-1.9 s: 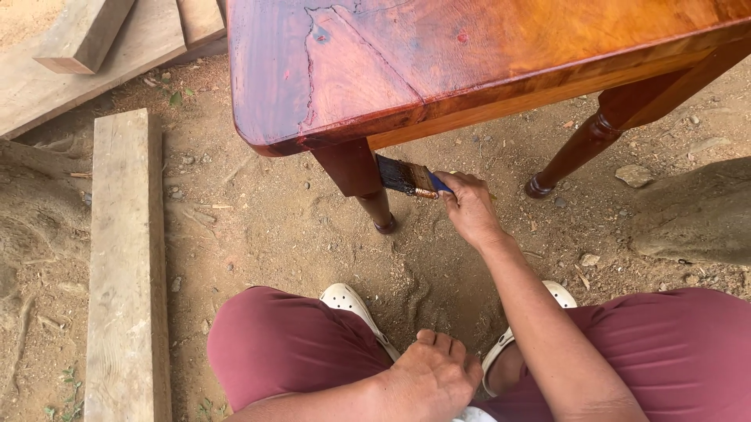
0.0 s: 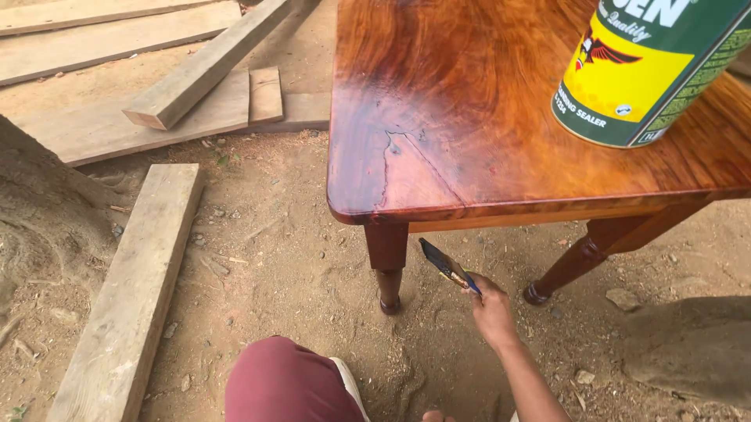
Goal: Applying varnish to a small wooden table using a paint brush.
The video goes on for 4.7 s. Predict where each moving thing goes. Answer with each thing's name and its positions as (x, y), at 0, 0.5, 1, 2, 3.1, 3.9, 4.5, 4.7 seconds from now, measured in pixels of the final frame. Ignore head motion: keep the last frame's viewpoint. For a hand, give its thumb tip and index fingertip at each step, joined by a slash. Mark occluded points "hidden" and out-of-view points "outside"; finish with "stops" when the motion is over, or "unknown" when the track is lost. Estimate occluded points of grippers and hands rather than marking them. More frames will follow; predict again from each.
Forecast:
paint brush with blue handle: (455, 273) (449, 265) (452, 255) (443, 287) (523, 338) (542, 371) (657, 269) (662, 238)
right hand: (471, 292)/(466, 271) (456, 280)/(449, 267) (446, 267)/(439, 260) (461, 301)/(455, 287) (494, 364)/(452, 348) (526, 412)/(503, 410) outside/(463, 415) outside/(468, 418)

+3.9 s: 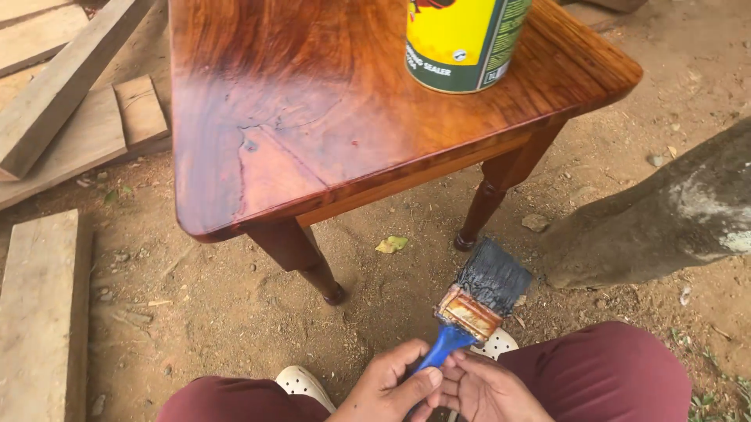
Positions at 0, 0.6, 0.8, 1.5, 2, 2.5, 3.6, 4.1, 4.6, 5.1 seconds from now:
paint brush with blue handle: (464, 321) (537, 200) (536, 170) (404, 219) (277, 275) (175, 316) (215, 314) (290, 275) (346, 311) (532, 208)
left hand: (439, 377)/(446, 369) (520, 251)/(511, 209) (526, 221)/(515, 182) (387, 276)/(383, 238) (263, 344)/(263, 300) (179, 390)/(173, 343) (209, 386)/(204, 339) (280, 347)/(284, 302) (320, 377)/(325, 332) (509, 261)/(507, 225)
right hand: (462, 360)/(441, 365) (432, 382)/(414, 379) (437, 381)/(419, 379) (447, 382)/(429, 381) (448, 376)/(429, 377) (443, 377)/(423, 375) (442, 374)/(423, 375) unknown

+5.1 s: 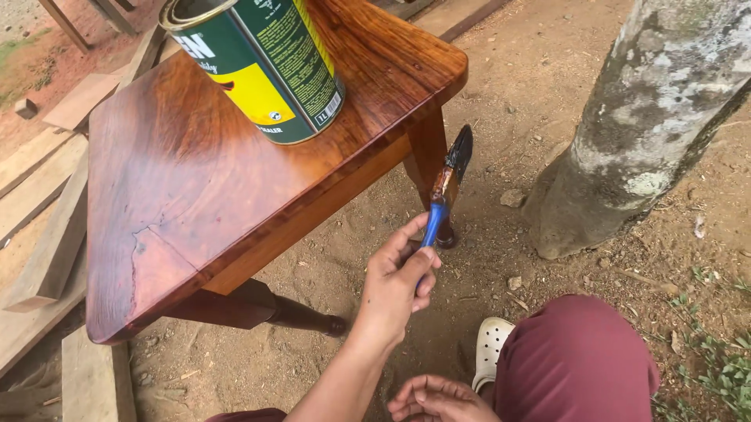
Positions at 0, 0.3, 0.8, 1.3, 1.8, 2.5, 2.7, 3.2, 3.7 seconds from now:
paint brush with blue handle: (441, 197) (421, 162) (344, 227) (252, 304) (192, 371) (219, 339) (202, 354) (223, 368) (240, 345)
left hand: (430, 255)/(429, 219) (416, 217)/(412, 185) (330, 283)/(331, 250) (238, 368)/(242, 330) outside/(190, 398) (213, 407)/(218, 368) (199, 420)/(201, 379) (221, 420)/(227, 401) (248, 387)/(255, 372)
right hand: (419, 390)/(404, 395) (422, 394)/(408, 397) (429, 398)/(412, 401) (441, 388)/(423, 390) (447, 383)/(426, 388) (452, 377)/(436, 384) (449, 377)/(427, 381) stops

